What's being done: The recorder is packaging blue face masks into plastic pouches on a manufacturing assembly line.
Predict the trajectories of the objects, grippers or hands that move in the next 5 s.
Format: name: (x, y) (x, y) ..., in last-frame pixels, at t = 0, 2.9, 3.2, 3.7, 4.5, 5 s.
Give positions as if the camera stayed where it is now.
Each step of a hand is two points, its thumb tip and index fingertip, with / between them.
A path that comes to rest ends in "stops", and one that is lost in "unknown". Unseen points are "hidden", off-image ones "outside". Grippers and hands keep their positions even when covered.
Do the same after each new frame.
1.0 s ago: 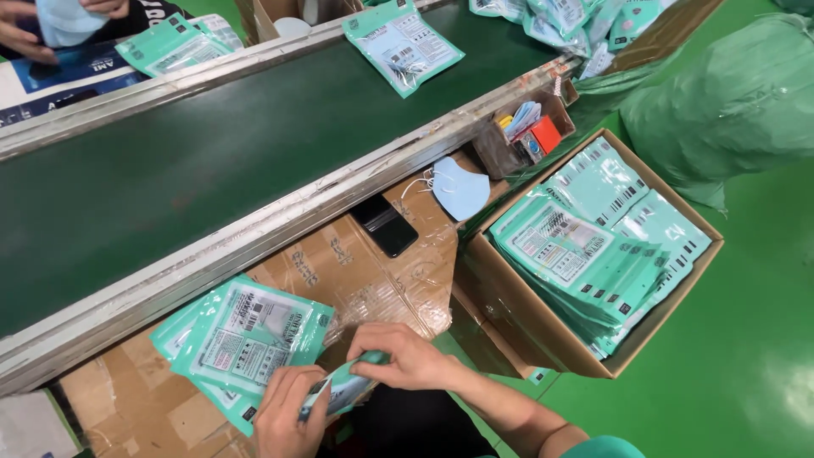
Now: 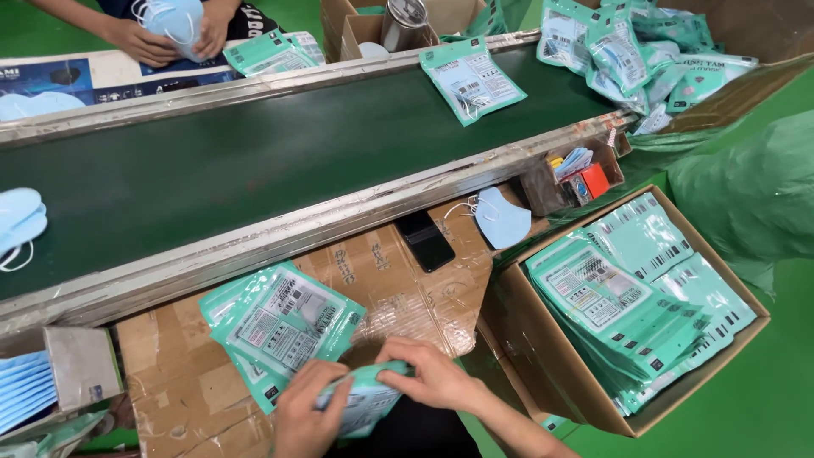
stack of blue face masks: (17, 221) (17, 221) (17, 221) (167, 189) (394, 298) (396, 312)
left hand: (349, 383)/(344, 377) outside (170, 237)/(63, 204) (202, 196)/(203, 174) (394, 322)/(365, 275) (398, 336)/(365, 291)
right hand: (385, 377)/(385, 367) (403, 294)/(389, 291) (405, 297)/(391, 293) (409, 295)/(401, 279) (399, 332)/(415, 255) (400, 337)/(408, 274)

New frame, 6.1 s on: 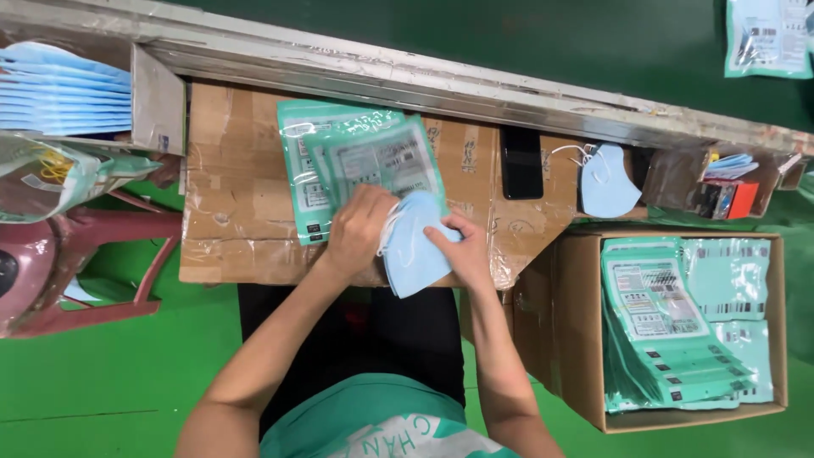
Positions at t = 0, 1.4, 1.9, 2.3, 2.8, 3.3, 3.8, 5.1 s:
teal plastic mask pouch: (382, 165) (448, 214) (503, 261) (473, 282) (437, 277) hidden hidden hidden
stack of blue face masks: (416, 243) (444, 215) (509, 267) (473, 294) hidden hidden hidden hidden
stack of blue face masks: hidden hidden hidden hidden hidden outside outside (480, 225)
left hand: (390, 209)/(391, 200) (438, 273)/(447, 257) unknown
right hand: (428, 231)/(431, 222) (467, 249)/(473, 236) (526, 253)/(549, 236) (506, 242)/(505, 245) (455, 268)/(456, 264) (688, 214)/(682, 208) (481, 232)/(474, 224) (473, 260)/(509, 205)

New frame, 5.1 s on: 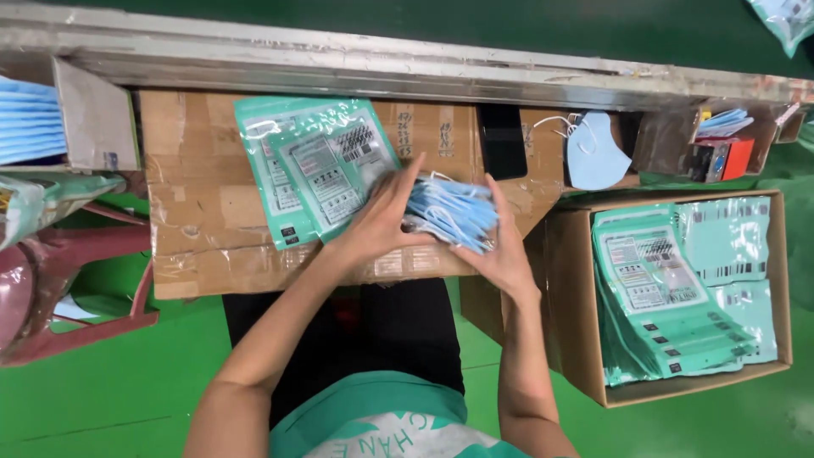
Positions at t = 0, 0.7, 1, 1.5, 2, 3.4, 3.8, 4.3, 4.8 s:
teal plastic mask pouch: (334, 172) (334, 172) (335, 169) (329, 167) (336, 166) (352, 160) (398, 206) (421, 239) (441, 266)
stack of blue face masks: (453, 211) (461, 215) (488, 205) (452, 211) (396, 241) (414, 202) (402, 206) (416, 237) (423, 270)
left hand: (436, 252)/(424, 156) (440, 230)/(428, 180) (362, 234)/(368, 215) (351, 243)/(360, 214) (367, 230)/(372, 215) (394, 220)/(384, 207) (432, 291)/(435, 281) (368, 236)/(371, 227) (378, 241)/(375, 239)
right hand: (452, 246)/(484, 187) (465, 228)/(485, 201) (501, 213)/(503, 194) (473, 205)/(462, 188) (426, 223)/(427, 204) (430, 231)/(420, 218) (441, 227)/(446, 217) (469, 228)/(478, 215) (462, 231)/(464, 235)

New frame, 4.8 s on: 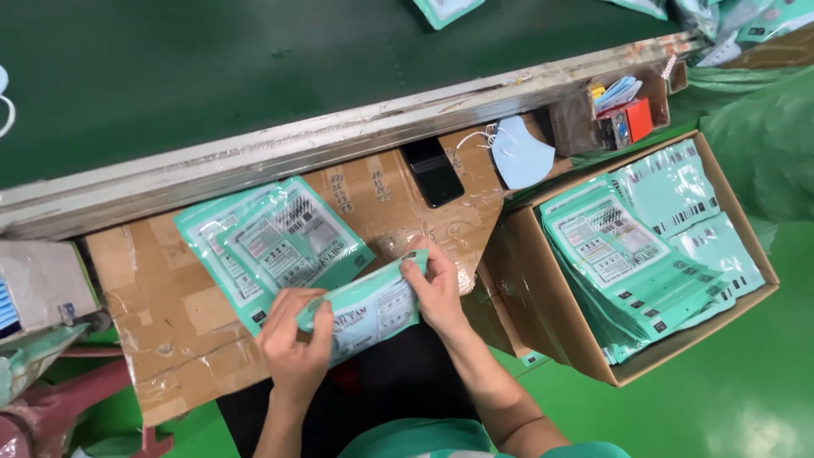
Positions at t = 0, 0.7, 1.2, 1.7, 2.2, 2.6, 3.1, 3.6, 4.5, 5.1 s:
teal plastic mask pouch: (287, 246) (287, 246) (287, 246) (273, 233) (268, 234) stops
stack of blue face masks: hidden outside outside outside outside outside (241, 215) (343, 270) (348, 268) (350, 297)
left hand: (325, 302)/(323, 301) (336, 294)/(333, 289) outside unknown
right hand: (403, 263)/(408, 266) (376, 288)/(377, 281) (421, 213)/(420, 201) (345, 242)/(345, 227) (327, 246)/(328, 227) (343, 239)/(339, 225) (386, 228)/(405, 174) (377, 281)/(385, 208) (383, 274)/(386, 239) (356, 275)/(362, 253)

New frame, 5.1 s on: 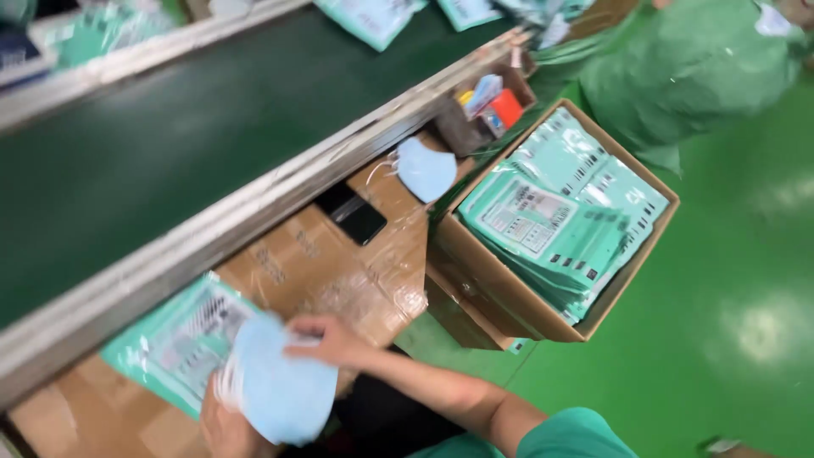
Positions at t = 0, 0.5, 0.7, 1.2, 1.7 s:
teal plastic mask pouch: (195, 343) (227, 330) (227, 343) (263, 294) (255, 311)
stack of blue face masks: (280, 379) (302, 378) (300, 370) (303, 337) (242, 322)
left hand: (276, 402)/(265, 368) (235, 389)/(228, 384) (274, 393)/(268, 391) (280, 363)/(267, 350) (318, 375)/(320, 366)
right hand: (295, 348)/(296, 323) (292, 365)/(296, 349) (293, 346)/(290, 330) (315, 319)/(317, 302) (305, 333)/(295, 330)

